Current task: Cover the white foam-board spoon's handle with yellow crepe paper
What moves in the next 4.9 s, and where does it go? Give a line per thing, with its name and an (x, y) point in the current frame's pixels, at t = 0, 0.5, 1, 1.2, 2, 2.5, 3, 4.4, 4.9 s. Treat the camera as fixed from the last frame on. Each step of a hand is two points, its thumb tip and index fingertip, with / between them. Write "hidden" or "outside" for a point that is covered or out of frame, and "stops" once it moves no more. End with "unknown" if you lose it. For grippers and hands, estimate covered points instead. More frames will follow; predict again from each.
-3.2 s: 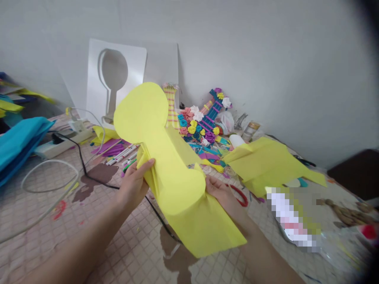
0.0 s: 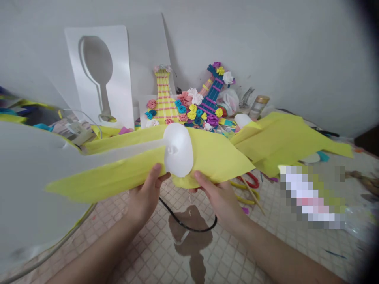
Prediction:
white foam-board spoon with yellow crepe paper: (110, 164) (107, 173) (108, 166) (107, 167) (109, 164) (113, 170) (119, 174) (118, 174) (117, 171)
left hand: (158, 163)/(147, 147) (167, 172)/(164, 158) (161, 166)/(156, 155) (162, 165)/(156, 153) (162, 165)/(159, 151) (168, 169)/(167, 156) (171, 170)/(171, 156) unknown
right hand: (197, 173)/(194, 172) (195, 173)/(191, 168) (192, 175)/(190, 175) (191, 176)/(188, 175) (191, 181)/(183, 183) (190, 183)/(186, 175) (197, 182)/(194, 179) (198, 175)/(198, 177) (195, 179)/(194, 174)

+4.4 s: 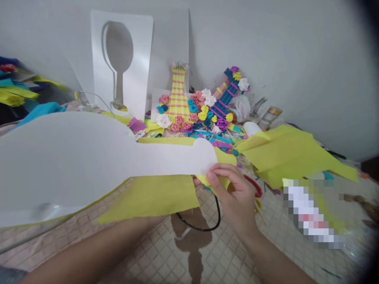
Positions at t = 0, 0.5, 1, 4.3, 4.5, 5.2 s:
white foam-board spoon with yellow crepe paper: (133, 162) (133, 159) (131, 158) (104, 152) (108, 153) (108, 155)
right hand: (210, 175)/(209, 177) (206, 178)/(207, 173) (202, 187)/(200, 185) (223, 206)/(223, 187) unknown

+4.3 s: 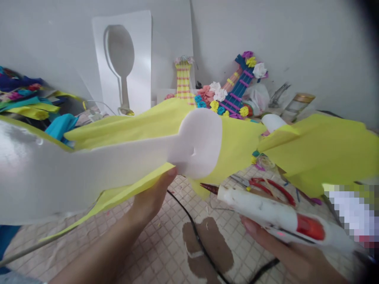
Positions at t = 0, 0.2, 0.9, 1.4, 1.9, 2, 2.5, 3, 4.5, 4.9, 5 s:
white foam-board spoon with yellow crepe paper: (101, 167) (105, 169) (106, 170) (106, 171) (104, 170) (104, 170) (61, 157) (41, 164) (86, 168) (106, 175) (106, 177)
white hot glue gun: (278, 217) (277, 218) (273, 220) (272, 219) (271, 220) (268, 221) (236, 183) (192, 159) (213, 181) stops
left hand: (168, 167)/(172, 156) (169, 169)/(174, 157) (170, 173)/(171, 161) (173, 172)/(173, 161) (169, 171)/(167, 160) (168, 168)/(166, 158) (132, 135)/(129, 135) (122, 133)/(113, 130) (159, 153)/(163, 151) (177, 168)/(181, 174) (179, 169)/(183, 170)

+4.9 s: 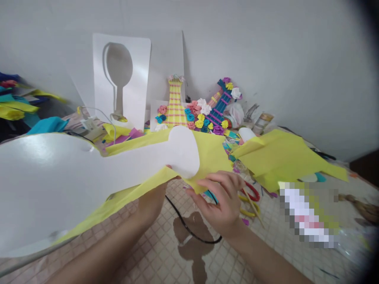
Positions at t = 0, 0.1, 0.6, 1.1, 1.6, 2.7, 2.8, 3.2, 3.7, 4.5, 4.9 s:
white foam-board spoon with yellow crepe paper: (115, 174) (115, 175) (120, 175) (117, 178) (120, 176) (113, 166) (111, 166) (111, 170) (114, 172) (109, 167) (113, 165)
thin wooden stick: (252, 205) (252, 205) (252, 205) (252, 205) (252, 205) (248, 195) (257, 190) (191, 179) (192, 176) (256, 201) (280, 239)
left hand: (171, 169)/(174, 174) (173, 169)/(176, 170) (173, 171)/(177, 172) (172, 175)/(175, 174) (177, 175)/(182, 177) (164, 159)/(160, 147) (165, 160)/(161, 148) (168, 166)/(173, 162) (170, 167)/(174, 164) (163, 160)/(158, 147) (163, 159)/(157, 146)
right hand: (190, 189)/(197, 185) (191, 187)/(197, 187) (201, 178)/(204, 184) (202, 175)/(206, 182) (199, 175)/(206, 181) (251, 200)/(254, 206) (255, 194)/(255, 197) (202, 193)/(198, 192) (202, 180)/(200, 194) (263, 207)/(269, 213) (264, 213)/(271, 217)

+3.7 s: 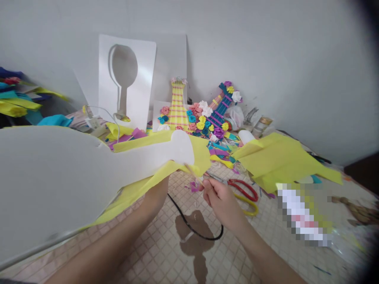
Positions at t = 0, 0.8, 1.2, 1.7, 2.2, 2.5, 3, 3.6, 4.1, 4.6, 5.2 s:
white foam-board spoon with yellow crepe paper: (121, 170) (118, 165) (122, 162) (124, 162) (129, 161) (129, 162) (134, 161) (139, 158) (152, 145) (153, 148) (144, 146)
thin wooden stick: (195, 175) (255, 202) (277, 238) hidden hidden hidden hidden hidden hidden hidden hidden
left hand: (174, 166)/(178, 164) (168, 159)/(164, 147) (169, 159)/(162, 146) (172, 160)/(170, 152) (175, 161)/(174, 154) (173, 158)/(171, 151) (178, 162)/(176, 156) (178, 161)/(179, 154) (193, 175)/(193, 156) (188, 172)/(187, 156) (175, 159)/(176, 146)
right hand: (205, 179)/(202, 193) (262, 207)/(267, 213) (263, 213)/(269, 217) (200, 178)/(203, 180) (197, 172)/(201, 170) (193, 180)/(202, 173) (198, 170)/(200, 171) (196, 172)/(200, 172) (192, 172)/(194, 175) (193, 177)/(197, 176) (200, 184)/(197, 185)

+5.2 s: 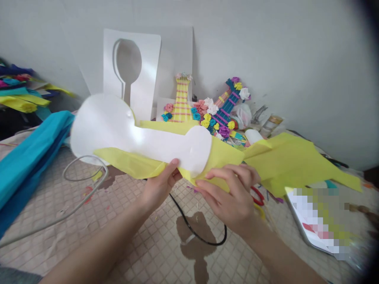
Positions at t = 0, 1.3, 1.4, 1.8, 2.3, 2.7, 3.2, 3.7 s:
white foam-board spoon with yellow crepe paper: (145, 144) (94, 118) (106, 114) (126, 115) (146, 146) (144, 150) (145, 153) (151, 148)
white hot glue gun: hidden hidden hidden (293, 167) (316, 149) (219, 158) (232, 166) (264, 178)
left hand: (177, 158)/(179, 145) (174, 144)/(167, 122) (167, 135)/(156, 115) (164, 129)/(157, 122) (175, 151)/(170, 143) (172, 155)/(170, 147) (172, 156)/(169, 148) (162, 153)/(157, 145)

